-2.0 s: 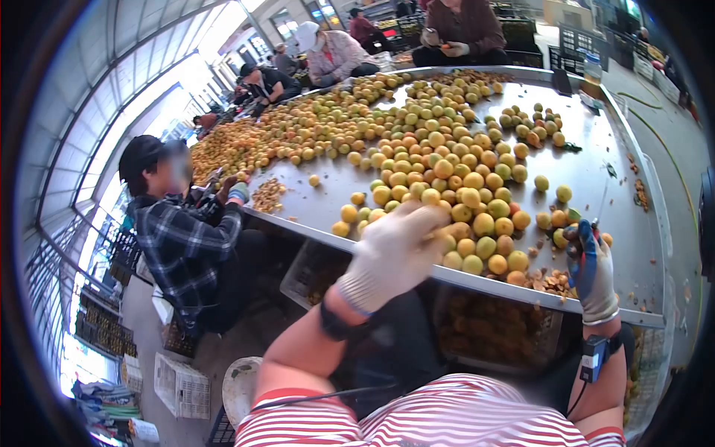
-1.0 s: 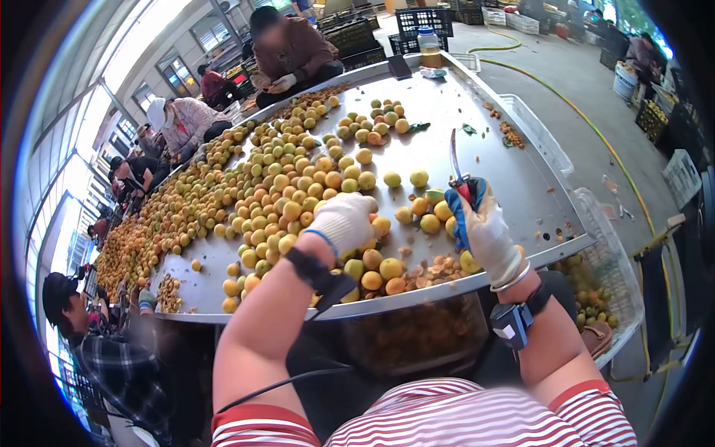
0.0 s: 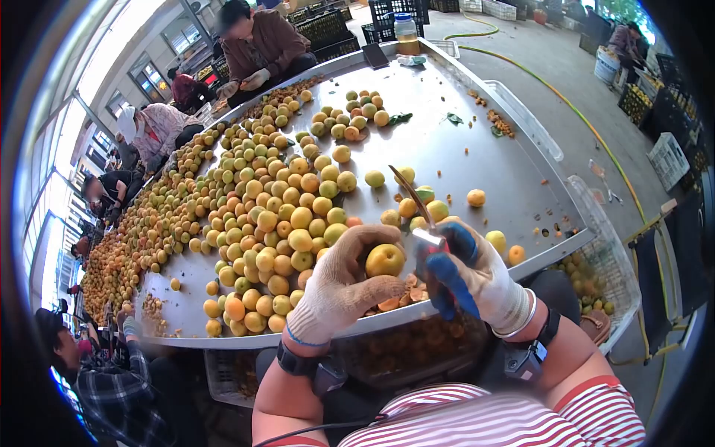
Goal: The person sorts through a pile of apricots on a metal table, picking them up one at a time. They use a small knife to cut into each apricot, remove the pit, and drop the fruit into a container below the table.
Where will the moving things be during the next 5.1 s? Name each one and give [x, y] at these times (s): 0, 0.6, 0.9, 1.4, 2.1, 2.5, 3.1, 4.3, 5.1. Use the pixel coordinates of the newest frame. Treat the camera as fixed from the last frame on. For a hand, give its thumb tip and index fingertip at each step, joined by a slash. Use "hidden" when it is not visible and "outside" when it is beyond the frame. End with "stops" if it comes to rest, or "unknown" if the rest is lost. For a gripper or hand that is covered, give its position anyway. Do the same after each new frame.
curved knife with red handle: [430, 232] [412, 251] [413, 256] [405, 246] [409, 271] [405, 271] [404, 263] [396, 283] [397, 277]
yellow apricot: [384, 261] [385, 263] [386, 266] [385, 259] [370, 249] [345, 236] [344, 233] [354, 247] [374, 249]
left hand: [402, 287]/[396, 237] [407, 282]/[393, 238] [407, 281]/[392, 245] [396, 266]/[389, 245] [386, 278]/[363, 221] [365, 260]/[335, 213] [359, 250]/[334, 215] [356, 268]/[352, 220] [372, 258]/[373, 225]
right hand: [434, 253]/[421, 249] [413, 269]/[409, 270] [416, 269]/[412, 268] [405, 258]/[397, 278] [415, 285]/[412, 272] [412, 287]/[408, 269] [410, 276]/[414, 260] [401, 296]/[403, 277] [396, 288]/[400, 270]

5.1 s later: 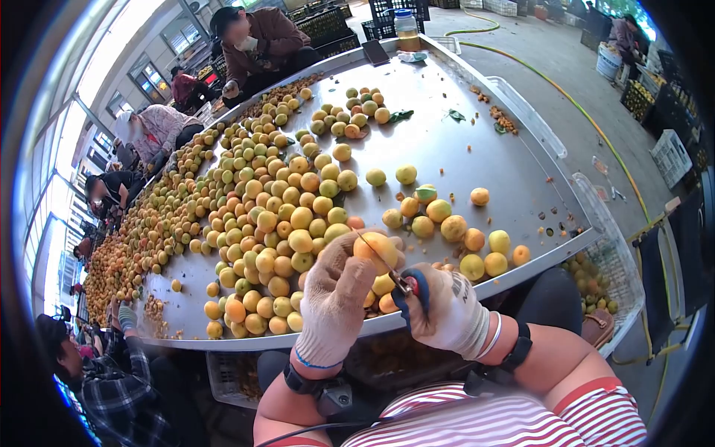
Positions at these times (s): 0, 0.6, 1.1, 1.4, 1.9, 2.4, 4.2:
curved knife with red handle: [399, 282] [387, 288] [417, 245] [424, 260] [420, 306] [586, 236] [506, 209]
yellow apricot: [374, 253] [304, 236] [400, 274] [407, 279] [381, 262] [426, 287] hidden
left hand: [372, 263]/[374, 228] [286, 249]/[312, 208] [403, 287]/[395, 251] [400, 278]/[413, 261] [360, 241]/[397, 243] [426, 300]/[432, 252] [464, 326]/[477, 292]
right hand: [398, 293]/[402, 275] [391, 296]/[398, 287] [399, 268]/[406, 254] [409, 274]/[415, 260] [406, 326]/[406, 304] [535, 228]/[519, 282] [466, 208]/[454, 242]

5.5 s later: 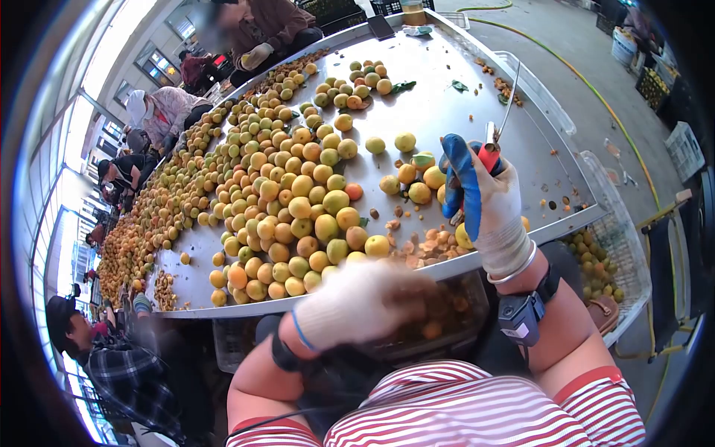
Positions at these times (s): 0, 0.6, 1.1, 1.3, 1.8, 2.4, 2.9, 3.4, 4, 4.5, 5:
curved knife with red handle: [492, 143] [497, 140] [488, 156] [481, 161] [490, 151] [465, 126] [448, 142] [401, 201] [395, 224] [407, 193] [382, 244]
small reddish-orange apricot: [353, 192] [364, 180] [243, 315] [204, 382] outside hidden hidden hidden hidden hidden hidden
yellow-green apricot: [389, 184] [389, 184] [389, 184] [389, 184] [389, 184] [389, 186] [384, 180] [372, 221] [377, 240] [356, 211] [353, 215]
left hand: [414, 306]/[423, 290] [364, 185]/[365, 178] [193, 291]/[251, 288] [174, 371]/[206, 368] [219, 431]/[217, 434] [384, 200]/[373, 173] [394, 191]/[390, 160] [377, 231]/[374, 192] [392, 244]/[378, 210] [325, 207]/[354, 184] [357, 235]/[324, 180]
right hand: [452, 139]/[439, 155] [463, 133]/[454, 157] [463, 154]/[443, 146] [455, 169]/[435, 153] [465, 169]/[449, 146] [457, 144]/[465, 138] [448, 157]/[448, 154] [406, 213]/[397, 228] [396, 244]/[392, 231] [414, 198]/[395, 224] [394, 255]/[387, 237]

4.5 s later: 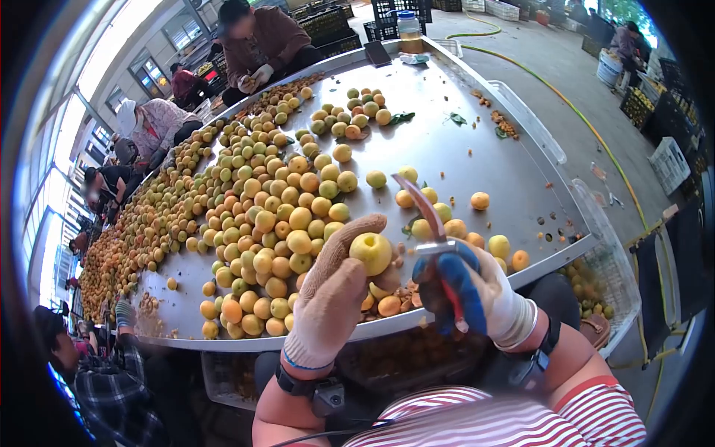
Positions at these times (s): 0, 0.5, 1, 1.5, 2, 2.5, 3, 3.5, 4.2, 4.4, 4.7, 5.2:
curved knife with red handle: [438, 245] [406, 292] [399, 284] [400, 284] [387, 288] [417, 243] [424, 266] [429, 261] [434, 250] [441, 241] [432, 247] [425, 276]
yellow-green apricot: [370, 254] [367, 258] [376, 253] [382, 253] [320, 233] [395, 270] [402, 282] [405, 276] [414, 271] [420, 267] [420, 269] [365, 265]
left hand: [354, 258]/[379, 232] [387, 286]/[353, 229] [360, 260]/[377, 235] [385, 266]/[382, 231] [302, 245]/[325, 214] [404, 287]/[391, 249] [398, 280]/[410, 271] [401, 275]/[414, 269] [421, 306]/[400, 254] [423, 303]/[394, 248] [420, 315]/[394, 254] [372, 305]/[356, 237]
right hand: [446, 250]/[424, 274] [419, 303]/[412, 285] [402, 297]/[405, 271] [404, 295]/[407, 269] [394, 299]/[394, 280] [407, 261]/[403, 249] [409, 279]/[417, 265] [415, 269]/[418, 264] [427, 271]/[414, 255] [422, 266]/[415, 247] [417, 274]/[409, 256] [427, 289]/[417, 278]

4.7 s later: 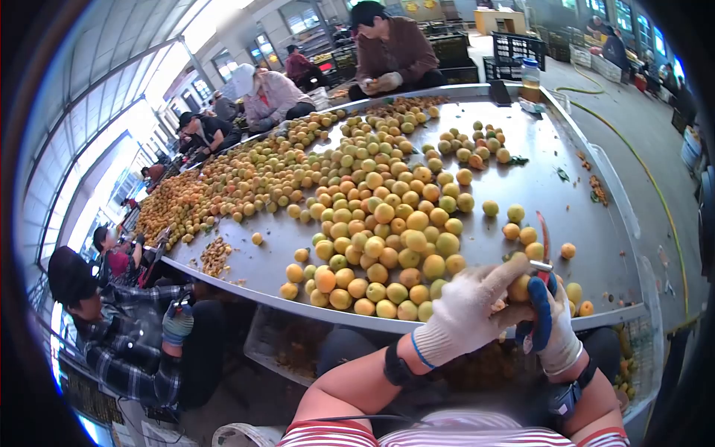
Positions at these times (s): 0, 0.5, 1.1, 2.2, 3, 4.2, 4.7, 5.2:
curved knife with red handle: [543, 266] [535, 286] [515, 311] [506, 301] [507, 297] [523, 289] [562, 252] [535, 263]
yellow-green apricot: [520, 287] [495, 270] [500, 276] [501, 273] [501, 263] [506, 304] [509, 305] [519, 293]
left hand: [524, 315]/[523, 262] [502, 293]/[497, 243] [510, 305]/[503, 248] [499, 272]/[506, 256] [503, 269]/[503, 248] [512, 291]/[512, 285] [519, 282]/[523, 302] [520, 309]/[524, 267]
right hand: [529, 283]/[523, 270] [535, 295]/[528, 286] [517, 317]/[517, 300] [501, 309]/[512, 292] [503, 308]/[512, 293] [510, 294]/[519, 284] [522, 298]/[539, 258] [508, 311]/[516, 266]

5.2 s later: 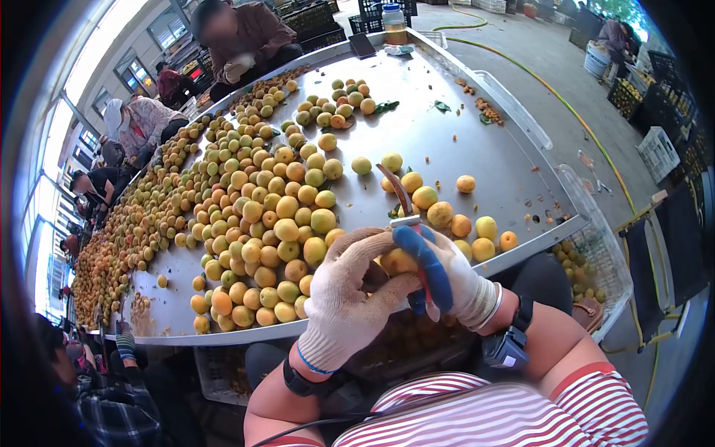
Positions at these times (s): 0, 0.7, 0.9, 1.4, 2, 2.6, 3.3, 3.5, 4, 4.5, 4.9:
curved knife with red handle: [407, 220] [574, 213] [565, 234] [513, 241] [485, 189] [533, 167] [518, 156] [464, 169] [423, 217] [422, 202] [431, 195]
yellow-green apricot: [398, 263] [428, 286] [426, 286] [426, 287] hidden hidden hidden hidden hidden hidden hidden
orange-green apricot: [408, 211] [408, 211] [408, 211] [408, 211] [408, 211] [408, 211] [411, 211] [393, 226] [374, 261] [374, 263] [256, 374]
left hand: [407, 280]/[391, 229] [431, 292]/[435, 261] [433, 291]/[434, 258] [426, 290]/[429, 256] [420, 264]/[425, 247] [398, 258]/[384, 258] [420, 224]/[406, 202] [396, 249]/[399, 204] [378, 284]/[387, 221] [397, 302]/[386, 223] [277, 396]/[260, 351]
right hand: [390, 289]/[384, 231] [535, 198]/[507, 255] [523, 213]/[486, 256] [451, 229]/[446, 241] [460, 177]/[452, 199] [507, 153]/[493, 189] [496, 148]/[484, 172] [458, 179]/[450, 181] [426, 239]/[412, 232] [424, 217]/[412, 222] [443, 200]/[423, 200]

